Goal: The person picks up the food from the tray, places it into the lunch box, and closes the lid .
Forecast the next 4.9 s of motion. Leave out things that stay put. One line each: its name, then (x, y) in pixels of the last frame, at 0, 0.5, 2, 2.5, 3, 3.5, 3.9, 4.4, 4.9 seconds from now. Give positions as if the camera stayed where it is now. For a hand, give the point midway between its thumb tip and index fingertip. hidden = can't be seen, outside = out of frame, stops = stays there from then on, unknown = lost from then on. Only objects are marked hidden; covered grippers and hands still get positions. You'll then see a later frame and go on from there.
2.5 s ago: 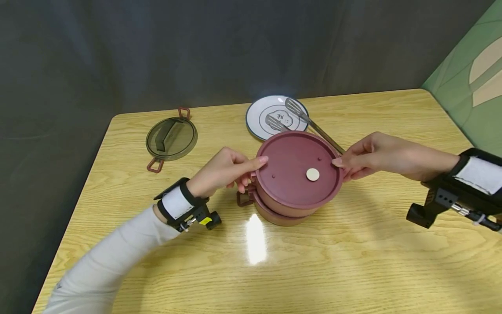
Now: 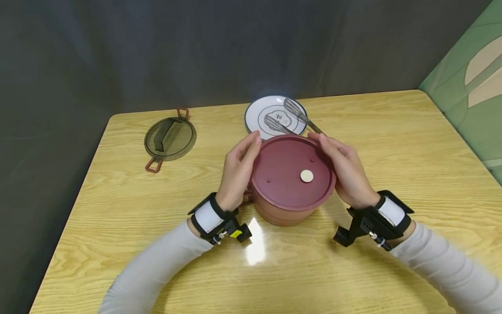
left hand: (267, 134) (273, 148) (261, 167) (261, 170) (261, 170) (261, 169) (261, 166) stops
right hand: (317, 136) (317, 145) (336, 154) (335, 159) (329, 163) stops

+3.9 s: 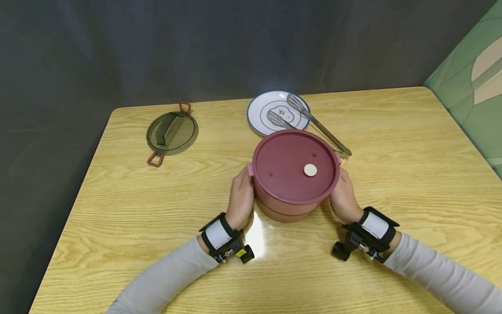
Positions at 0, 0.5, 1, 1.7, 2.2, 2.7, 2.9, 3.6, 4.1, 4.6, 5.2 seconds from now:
maroon inner lid with white valve: (296, 167) (296, 167) (296, 167) (296, 167) (296, 167) (296, 167) (296, 167) (295, 165) (283, 168) stops
pink lunch box tier: (293, 194) (293, 194) (293, 194) (293, 194) (293, 194) (293, 194) (293, 194) (293, 192) (282, 195) stops
left hand: (264, 162) (264, 163) (264, 160) (265, 158) (264, 157) (242, 161) (245, 163) (262, 157) (252, 158) (250, 159) (195, 117)
right hand: (327, 159) (326, 162) (328, 161) (332, 159) (331, 159) (334, 158) (339, 161) (329, 161) (322, 163) (319, 160) (319, 160)

